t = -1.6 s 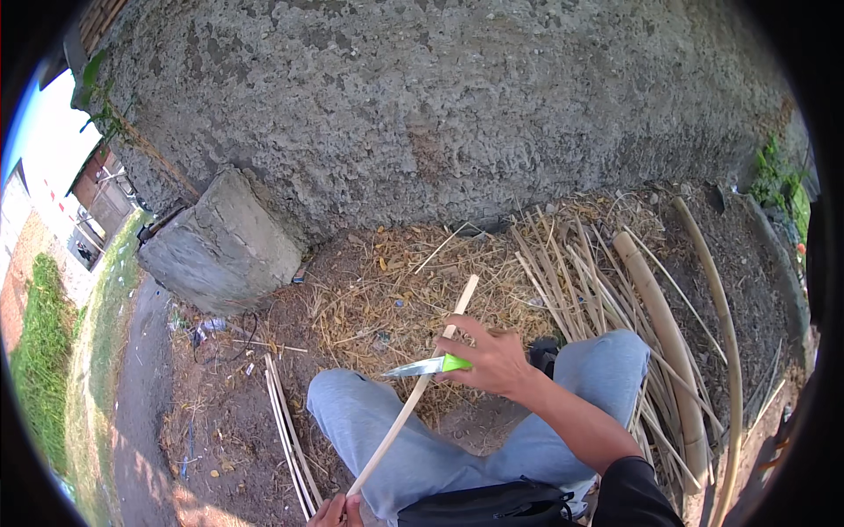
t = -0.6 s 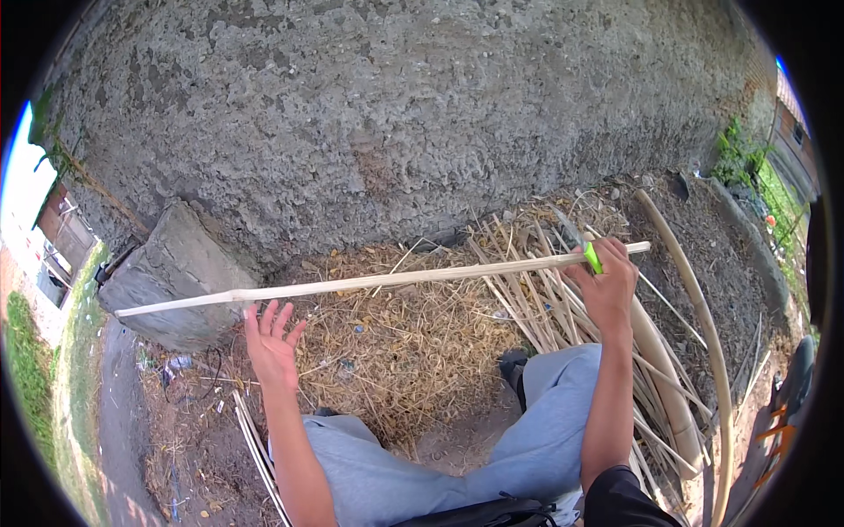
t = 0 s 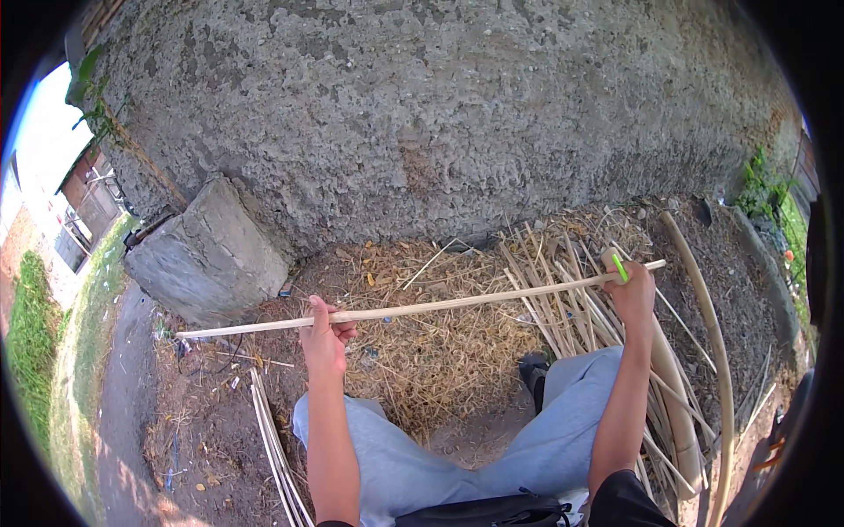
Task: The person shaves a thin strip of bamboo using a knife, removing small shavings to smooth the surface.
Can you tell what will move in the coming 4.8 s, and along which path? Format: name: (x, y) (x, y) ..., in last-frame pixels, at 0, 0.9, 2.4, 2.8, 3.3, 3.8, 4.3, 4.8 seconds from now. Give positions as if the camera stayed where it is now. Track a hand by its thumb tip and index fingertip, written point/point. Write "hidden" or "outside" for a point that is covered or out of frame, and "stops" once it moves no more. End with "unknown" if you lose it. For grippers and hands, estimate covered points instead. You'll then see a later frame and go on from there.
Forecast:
green-handled knife: (616, 260) (658, 278) (670, 283) (674, 286) (688, 301) (682, 301) stops
thin bamboo strip: (429, 307) (487, 276) (562, 302) (545, 311) (526, 306) (548, 290) (536, 297) (525, 295)
left hand: (310, 297)/(330, 307) (330, 300)/(342, 300) (385, 327)/(385, 324) (376, 316)/(378, 318) (291, 309)/(278, 299) (331, 306)/(314, 295) (328, 302)/(320, 297) (313, 303)/(311, 297)
right hand: (607, 289)/(614, 274) (658, 255)/(647, 255) (691, 265)/(669, 270) (694, 270)/(674, 271) (702, 279)/(686, 278) (693, 274)/(681, 274) (691, 271)/(672, 280) (687, 279)/(668, 278)

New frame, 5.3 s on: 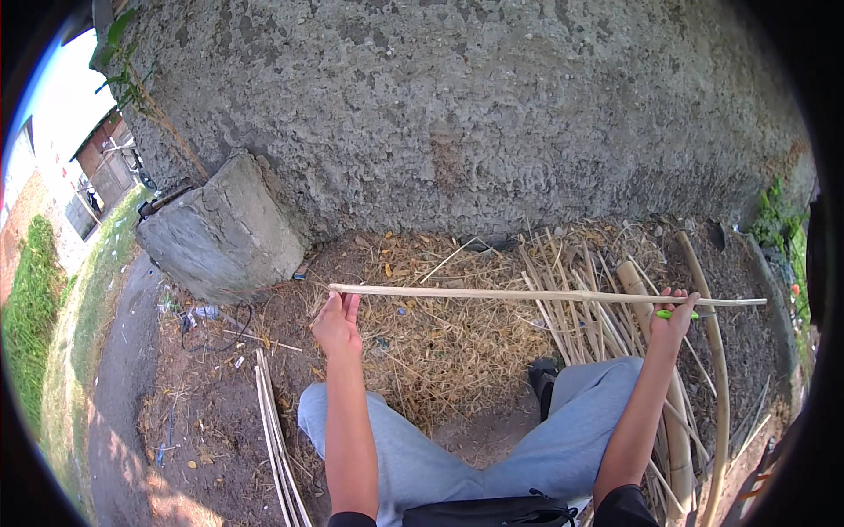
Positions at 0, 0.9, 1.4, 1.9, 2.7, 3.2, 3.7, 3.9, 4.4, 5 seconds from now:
green-handled knife: (691, 315) (685, 306) (678, 305) (666, 293) (460, 370) (449, 369) (445, 357) (443, 353) (431, 385) (439, 362)
thin bamboo strip: (549, 295) (549, 296) (546, 290) (543, 301) (498, 283) (465, 273) (451, 275) (448, 269) (441, 268) (437, 272)
left hand: (332, 293)/(336, 289) (299, 302)/(300, 304) (312, 292)/(298, 291) (450, 333)/(436, 296) (429, 398)/(424, 410) (413, 402)/(427, 418) (408, 401)/(422, 416) (406, 399)/(418, 414) (400, 403)/(416, 419) (405, 407)/(421, 422)
right hand: (698, 294)/(682, 292) (692, 283)/(671, 282) (683, 288)/(666, 283) (667, 278)/(649, 263) (479, 376)/(488, 365) (454, 385)/(466, 373) (452, 368)/(466, 358) (449, 364)/(461, 354) (441, 386)/(455, 376) (447, 373)/(459, 363)

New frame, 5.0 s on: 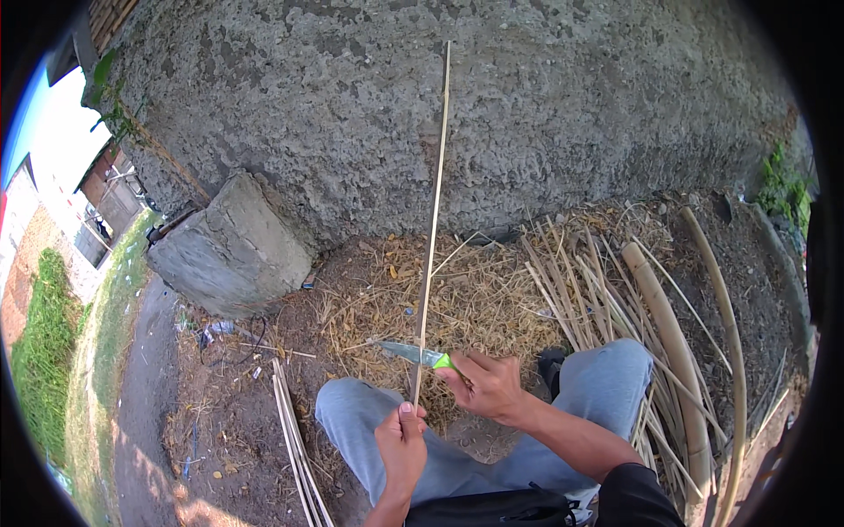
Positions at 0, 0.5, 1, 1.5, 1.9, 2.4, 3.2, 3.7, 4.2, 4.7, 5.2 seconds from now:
green-handled knife: (434, 360) (448, 346) (431, 389) (428, 389) (433, 363) (423, 389) (436, 373) (439, 383) (491, 322) (521, 305) (534, 295)
thin bamboo strip: (429, 273) (443, 303) (437, 298) (431, 298) (428, 292) (433, 294) (437, 294) (450, 290) (456, 310) (472, 315) (487, 324)
left hand: (406, 404)/(423, 417) (421, 401)/(438, 401) (419, 406)/(433, 404) (415, 411)/(427, 412) (417, 412)/(429, 415) (417, 410)/(429, 414) (415, 416)/(428, 417) (408, 420)/(409, 410) (396, 424)/(396, 419) (400, 429)/(397, 423) (402, 408)/(405, 392)
right hand: (442, 370)/(453, 359) (458, 361)/(455, 362) (444, 387)/(459, 376) (440, 385)/(453, 374) (442, 372)/(456, 364) (440, 370)/(456, 362) (451, 370)/(462, 360) (449, 390)/(459, 377) (491, 335)/(489, 339) (500, 319)/(495, 326) (505, 317)/(503, 309)

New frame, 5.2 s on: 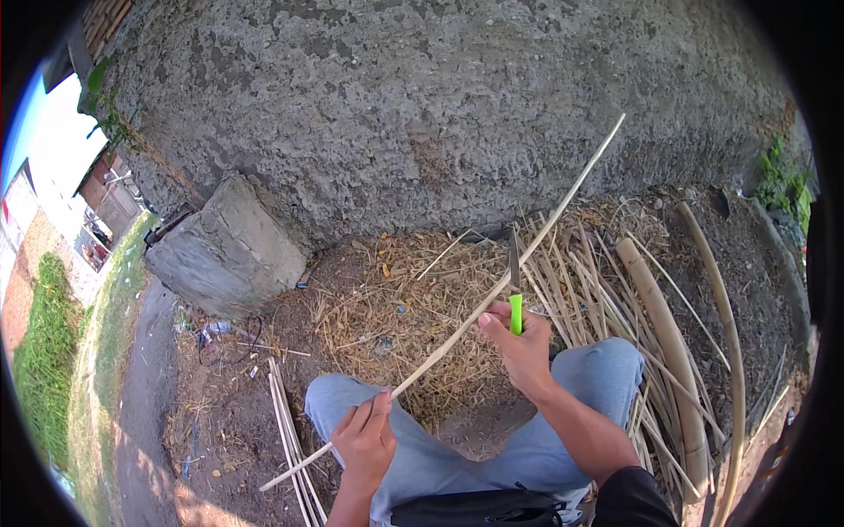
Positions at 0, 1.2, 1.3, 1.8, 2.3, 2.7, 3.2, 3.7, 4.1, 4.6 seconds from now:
green-handled knife: (516, 294) (509, 290) (494, 299) (521, 288) (440, 358) (421, 398) (431, 351) (456, 331) (469, 338) (470, 326)
thin bamboo strip: (468, 323) (428, 272) (456, 292) (486, 288) (479, 292) (445, 293) (423, 301) (441, 315) (457, 319) (454, 314)
left hand: (385, 406)/(387, 390) (451, 303)/(437, 270) (445, 316)/(430, 284) (417, 328)/(410, 327) (403, 403)/(407, 402) (393, 412)/(408, 431) (386, 420)/(400, 439) (402, 423)/(414, 442) (409, 428)/(419, 446) (408, 427)/(416, 446)
right hand: (486, 316)/(486, 308) (542, 286)/(521, 266) (522, 299)/(501, 282) (517, 290)/(523, 272) (454, 365)/(456, 347) (433, 399)/(438, 381) (432, 372)/(442, 357) (457, 352)/(467, 344) (474, 346)/(485, 339) (473, 341)/(485, 331)

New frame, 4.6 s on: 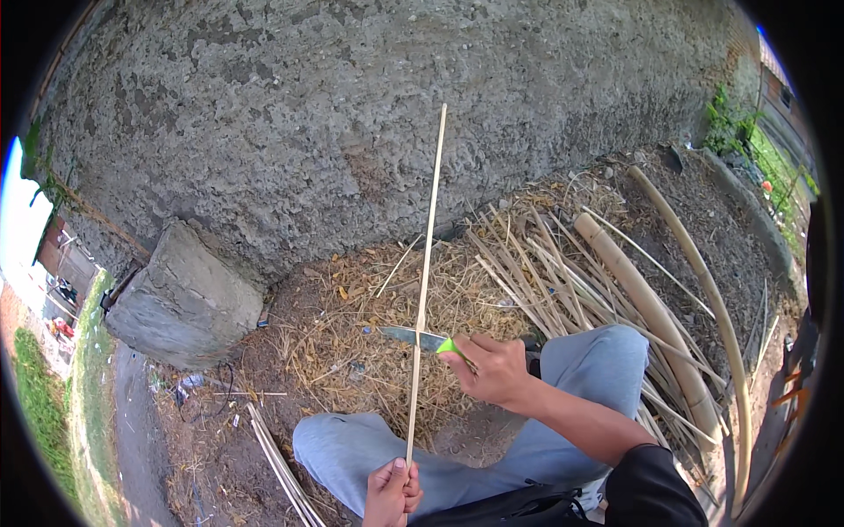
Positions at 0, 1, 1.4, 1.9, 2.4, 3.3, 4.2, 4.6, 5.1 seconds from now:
green-handled knife: (439, 344) (429, 344) (423, 373) (421, 378) (411, 383) (465, 302) (419, 375) (421, 371) (408, 409)
thin bamboo strip: (419, 332) (414, 339) (418, 344) (405, 347) (405, 346) (393, 356) (409, 348) (406, 342) (402, 343)
left hand: (399, 457)/(413, 474) (395, 465)/(407, 481) (393, 466)/(406, 480) (384, 467)/(396, 482) (387, 466)/(397, 480) (375, 482)/(389, 487) (385, 477)/(396, 491) (389, 475)/(402, 489) (393, 472)/(405, 484)
right hand: (446, 359)/(456, 346) (441, 355)/(450, 343) (440, 359)/(450, 348) (438, 362)/(447, 349) (429, 370)/(439, 359) (470, 310)/(477, 304) (429, 383)/(440, 368) (428, 388)/(440, 373) (420, 411)/(432, 397)

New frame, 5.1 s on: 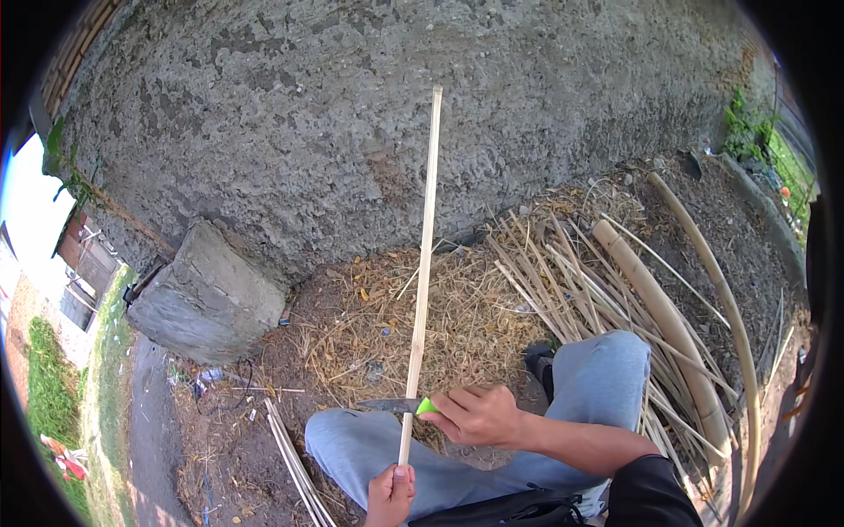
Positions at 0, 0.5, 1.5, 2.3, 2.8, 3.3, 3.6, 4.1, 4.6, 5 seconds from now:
green-handled knife: (418, 406) (432, 370) (485, 321) (599, 235) (652, 252) (639, 250) (640, 249) (643, 251) (635, 249) (662, 342)
thin bamboo strip: (417, 343) (409, 350) (380, 359) (252, 432) (289, 464) (300, 448) (283, 471) stops
left hand: (401, 467)/(412, 480) (390, 472)/(403, 482) (380, 485)/(381, 494) outside outside outside outside (268, 508)/(278, 510) (330, 318)/(317, 300) (427, 374)/(413, 341)
right hand: (430, 408)/(442, 395) (438, 385)/(451, 371) (470, 337)/(476, 353) (582, 248)/(573, 258) (648, 237)/(641, 243) (631, 236)/(625, 242) (633, 238)/(627, 244) (632, 239)/(626, 248) (634, 237)/(627, 250) (660, 345)/(661, 358)

